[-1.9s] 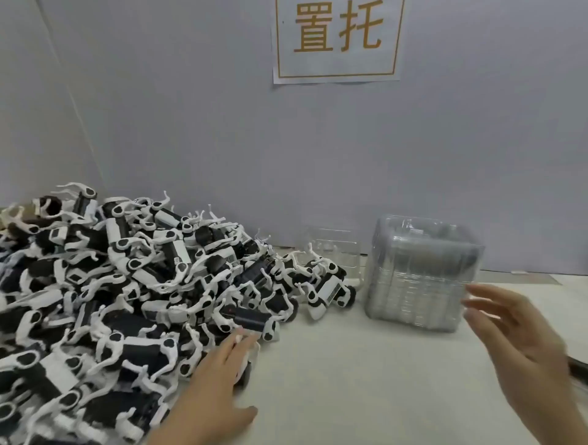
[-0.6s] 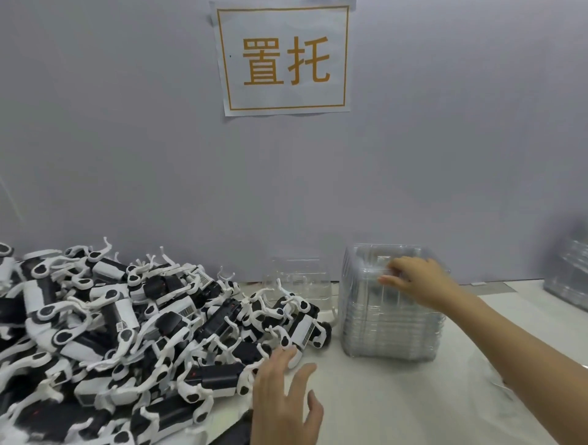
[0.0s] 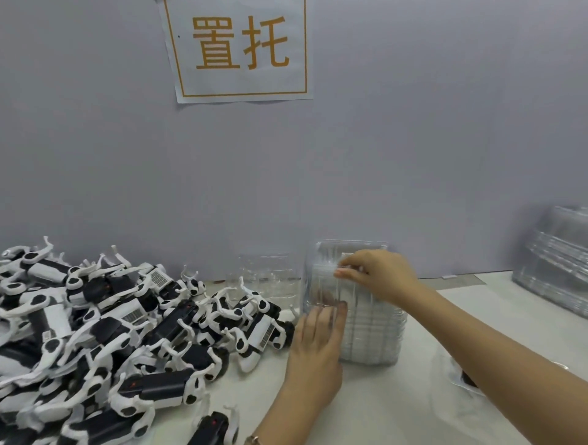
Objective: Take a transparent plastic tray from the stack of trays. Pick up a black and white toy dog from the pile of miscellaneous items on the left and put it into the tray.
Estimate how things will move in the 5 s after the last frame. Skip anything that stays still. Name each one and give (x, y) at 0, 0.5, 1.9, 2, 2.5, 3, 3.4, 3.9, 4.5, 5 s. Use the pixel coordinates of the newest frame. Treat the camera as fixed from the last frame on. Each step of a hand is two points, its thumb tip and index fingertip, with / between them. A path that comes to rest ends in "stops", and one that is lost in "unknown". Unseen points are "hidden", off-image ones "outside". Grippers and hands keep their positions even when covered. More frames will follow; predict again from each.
clear plastic tray: (354, 264) (352, 243) outside outside outside outside outside outside outside outside
black and white toy dog: (212, 429) (212, 429) (338, 304) (365, 312) (352, 339) (336, 334) (301, 359) (299, 380) (293, 414) (299, 426)
left hand: (328, 391)/(337, 328) (328, 371)/(339, 308) (281, 417)/(280, 343) outside/(280, 400) outside outside/(246, 400) (255, 374)/(268, 366) (246, 409)/(233, 348) outside/(256, 392) (263, 441)/(236, 370)
right hand: (333, 267)/(336, 262) (352, 215)/(352, 211) (327, 331)/(327, 313) (357, 332)/(354, 321) (346, 358)/(344, 341) (321, 371)/(317, 341) (325, 414)/(314, 309) (305, 388)/(288, 362) (305, 415)/(283, 384) (317, 372)/(322, 330)

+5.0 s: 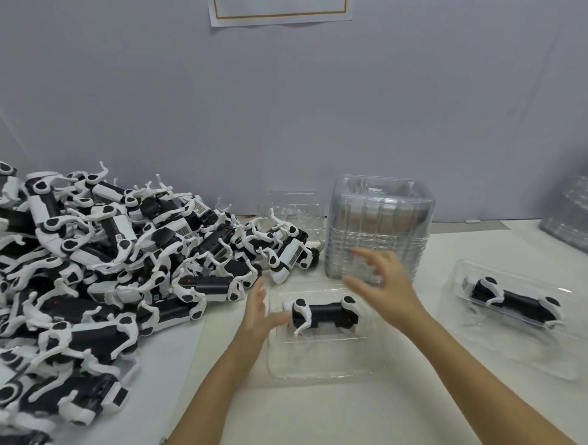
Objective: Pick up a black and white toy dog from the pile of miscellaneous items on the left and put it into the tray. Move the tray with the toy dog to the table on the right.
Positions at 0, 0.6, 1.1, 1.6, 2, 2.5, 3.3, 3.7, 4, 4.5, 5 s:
clear plastic tray: (323, 338) (316, 294) (332, 287) (332, 293) (322, 293) (333, 297) (529, 283) (537, 275) (502, 254) stops
black and white toy dog: (324, 315) (315, 287) (341, 278) (319, 289) (327, 288) (331, 291) (531, 270) (539, 264) (508, 256) stops
left hand: (297, 318)/(271, 274) (297, 293)/(264, 255) (254, 279)/(257, 258) (327, 284)/(316, 284) (257, 280)/(256, 263) (316, 292)/(282, 259) (515, 298)/(471, 240) (525, 291)/(457, 243) (443, 260)/(437, 230) (322, 257)/(312, 238) (374, 245)/(335, 218)
right hand: (341, 278)/(347, 246) (335, 289)/(354, 255) (356, 285)/(338, 289) (328, 298)/(289, 327) (356, 285)/(353, 271) (350, 286)/(371, 257) (566, 275)/outside (586, 262)/outside unknown

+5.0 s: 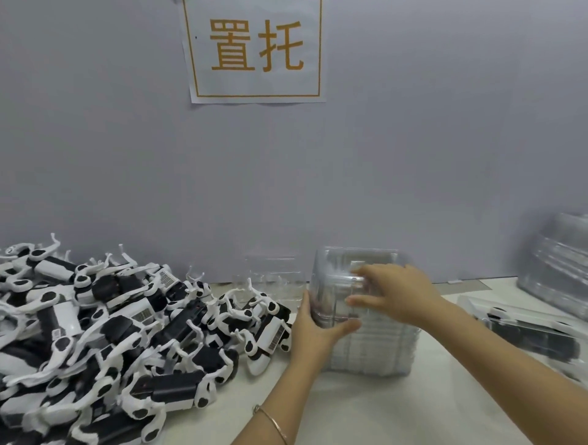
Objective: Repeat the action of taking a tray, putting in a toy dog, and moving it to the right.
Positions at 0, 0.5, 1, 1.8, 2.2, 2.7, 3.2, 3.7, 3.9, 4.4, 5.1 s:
clear plastic tray: (363, 271) (367, 254) (333, 373) outside outside outside outside outside outside outside outside
black and white toy dog: (170, 389) (170, 389) (170, 389) (181, 370) (198, 303) (350, 282) (350, 357) (317, 380) (299, 389) (286, 411) (298, 425)
left hand: (367, 326)/(320, 290) (363, 320)/(311, 289) (254, 353)/(241, 315) (222, 357)/(210, 332) (157, 272)/(150, 280) (240, 381)/(222, 323) outside outside outside outside/(235, 396) (261, 434)/(243, 412)
right hand: (345, 291)/(348, 268) (365, 230)/(367, 228) (325, 444)/(330, 412) outside/(285, 402) (237, 367)/(255, 308) (335, 293)/(347, 257) (348, 352)/(343, 334) (315, 371)/(310, 344) (297, 380)/(296, 353) (279, 407)/(268, 374) (304, 387)/(302, 344)

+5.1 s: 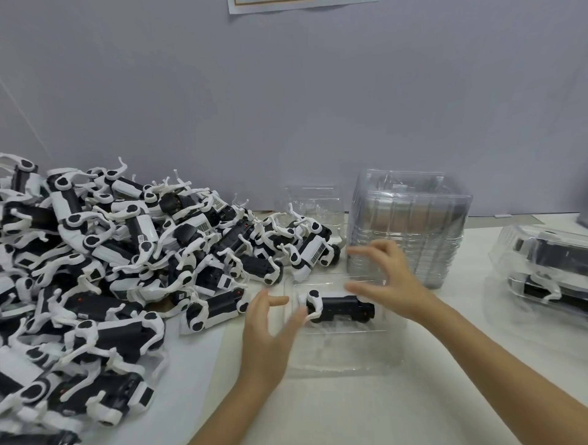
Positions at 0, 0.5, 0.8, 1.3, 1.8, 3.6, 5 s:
clear plastic tray: (547, 255) (547, 255) (547, 255) (547, 255) (547, 255) (547, 255) outside
black and white toy dog: (556, 254) (556, 254) (556, 254) (556, 254) (556, 254) (556, 254) outside
clear plastic tray: (340, 330) (342, 302) (340, 298) (364, 264) (344, 272) (426, 262) (506, 217)
black and white toy dog: (338, 308) (340, 297) (338, 288) (348, 269) (334, 281) (431, 256) (507, 217)
clear plastic tray: (544, 303) (544, 303) (544, 303) (544, 303) (544, 303) (544, 303) outside
black and white toy dog: (549, 291) (549, 291) (549, 291) (549, 291) (549, 291) (549, 291) outside
left hand: (308, 310)/(291, 298) (321, 286)/(294, 260) (324, 285)/(291, 246) (339, 291)/(324, 258) (345, 272)/(334, 266) (483, 328)/(420, 199) outside
right hand: (343, 284)/(342, 252) (363, 289)/(371, 258) (363, 288)/(375, 253) (361, 272)/(322, 290) (339, 275)/(306, 300) (513, 302)/(575, 227) outside

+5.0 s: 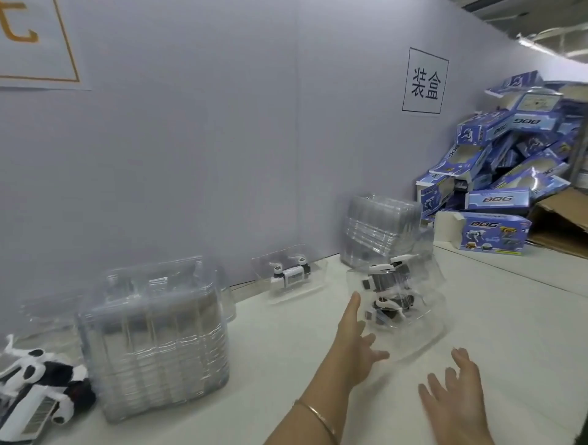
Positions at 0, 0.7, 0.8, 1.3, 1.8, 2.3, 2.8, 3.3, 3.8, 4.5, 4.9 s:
clear plastic tray: (397, 280) (333, 306) (333, 306) hidden hidden hidden hidden hidden hidden hidden hidden
black and white toy dog: (388, 276) (352, 296) hidden hidden hidden hidden hidden hidden hidden hidden hidden
clear plastic tray: hidden (140, 299) (149, 295) (145, 298) outside outside outside outside outside outside outside
black and white toy dog: outside outside outside outside outside outside outside outside (106, 385) outside outside
clear plastic tray: (404, 321) (338, 348) (338, 348) hidden hidden hidden hidden hidden hidden hidden hidden
black and white toy dog: (392, 307) (346, 336) (346, 336) hidden hidden hidden hidden hidden hidden hidden hidden
left hand: (365, 293)/(359, 306) (91, 375)/(28, 350) (111, 376)/(56, 341) (149, 349)/(98, 320) (118, 361)/(79, 331) outside outside outside outside outside outside
right hand: (447, 346)/(455, 338) (127, 319)/(139, 288) (117, 320)/(138, 292) (123, 313)/(136, 290) (8, 205)/(36, 173) outside outside outside (95, 383)/(81, 389) outside outside

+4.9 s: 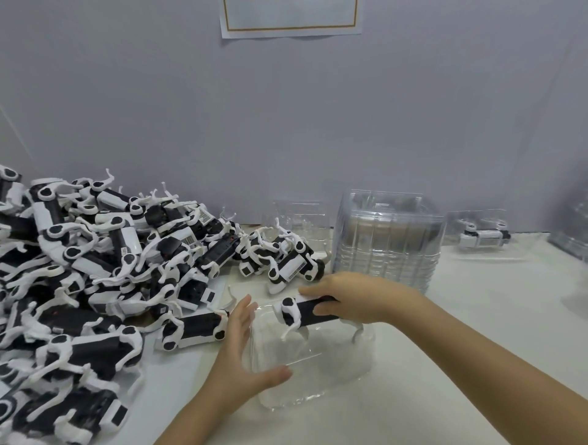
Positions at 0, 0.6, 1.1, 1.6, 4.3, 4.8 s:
clear plastic tray: (311, 353) (313, 348) (318, 339) (320, 304) (564, 332) outside
black and white toy dog: (314, 310) (313, 330) (317, 326) (318, 297) (571, 318) outside
left hand: (295, 379)/(252, 296) (300, 372)/(269, 296) (291, 302)/(263, 290) (305, 286)/(275, 254) (562, 323)/(534, 305) outside/(586, 287)
right hand: (314, 305)/(296, 294) (310, 326)/(296, 299) (334, 306)/(337, 290) (343, 294)/(353, 266) outside outside

